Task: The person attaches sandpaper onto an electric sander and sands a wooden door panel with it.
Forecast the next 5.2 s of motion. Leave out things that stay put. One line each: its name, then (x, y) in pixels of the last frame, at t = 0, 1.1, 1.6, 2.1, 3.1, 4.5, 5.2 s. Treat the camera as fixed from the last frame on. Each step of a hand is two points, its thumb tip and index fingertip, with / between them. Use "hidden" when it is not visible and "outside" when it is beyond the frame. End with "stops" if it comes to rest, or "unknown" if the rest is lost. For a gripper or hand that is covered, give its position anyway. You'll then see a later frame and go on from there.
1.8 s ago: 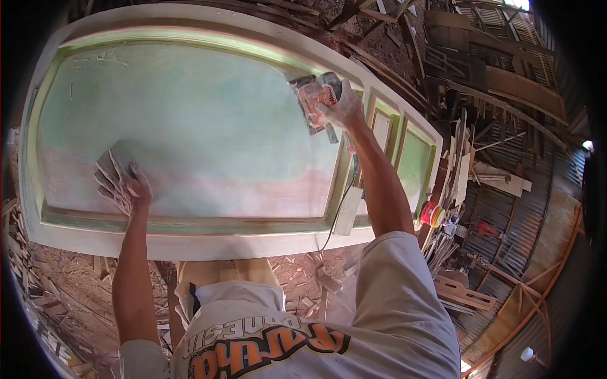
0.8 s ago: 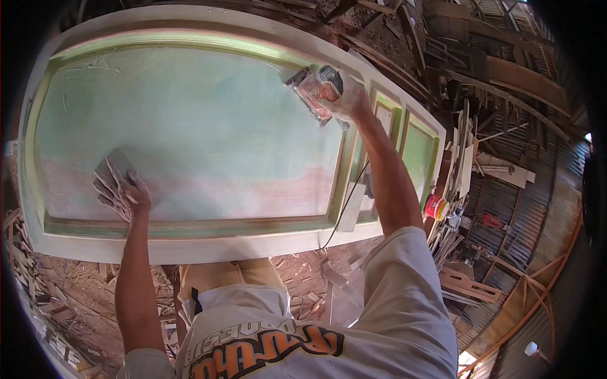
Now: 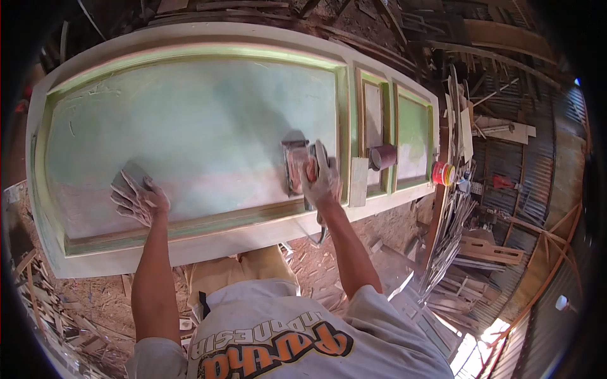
orange and black electric sander: (302, 168) (316, 153) (324, 86) (329, 155) (330, 155) (305, 117) (297, 146)
right hand: (304, 168)/(326, 139) (319, 159)/(336, 132) (325, 83)/(342, 57) (332, 157)/(349, 130) (332, 161)/(349, 132) (306, 118)/(322, 86) (299, 151)/(314, 119)

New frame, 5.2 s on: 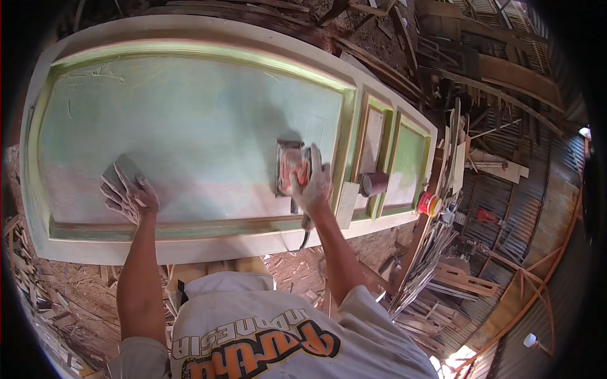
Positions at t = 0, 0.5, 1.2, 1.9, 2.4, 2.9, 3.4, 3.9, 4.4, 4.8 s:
orange and black electric sander: (294, 169) (296, 104) (283, 171) (288, 144) (289, 111) (281, 156) (289, 102) (267, 168) (278, 90) (265, 146)
right hand: (295, 174)/(316, 145) (296, 99)/(321, 68) (285, 176)/(308, 148) (288, 147)/(311, 115) (289, 109)/(312, 79) (283, 159)/(305, 128) (290, 96)/(315, 67) (266, 175)/(288, 141) (280, 84)/(304, 53) (265, 147)/(288, 114)

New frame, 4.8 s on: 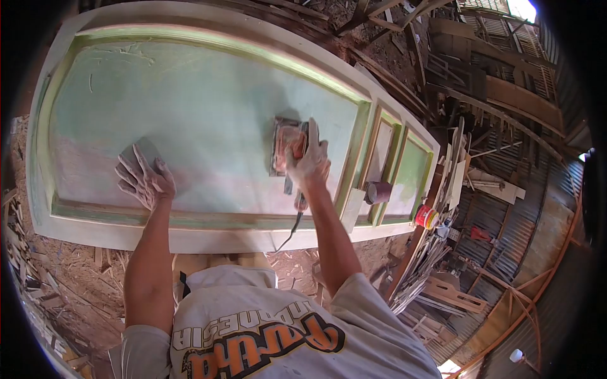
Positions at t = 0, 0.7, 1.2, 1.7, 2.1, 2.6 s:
orange and black electric sander: (290, 147) (293, 117) (285, 162) (291, 103) (269, 172) (279, 133)
right hand: (290, 147)/(315, 119) (291, 117)/(319, 86) (284, 167)/(308, 137) (290, 99)/(318, 70) (264, 175)/(294, 144) (273, 198)/(285, 153)

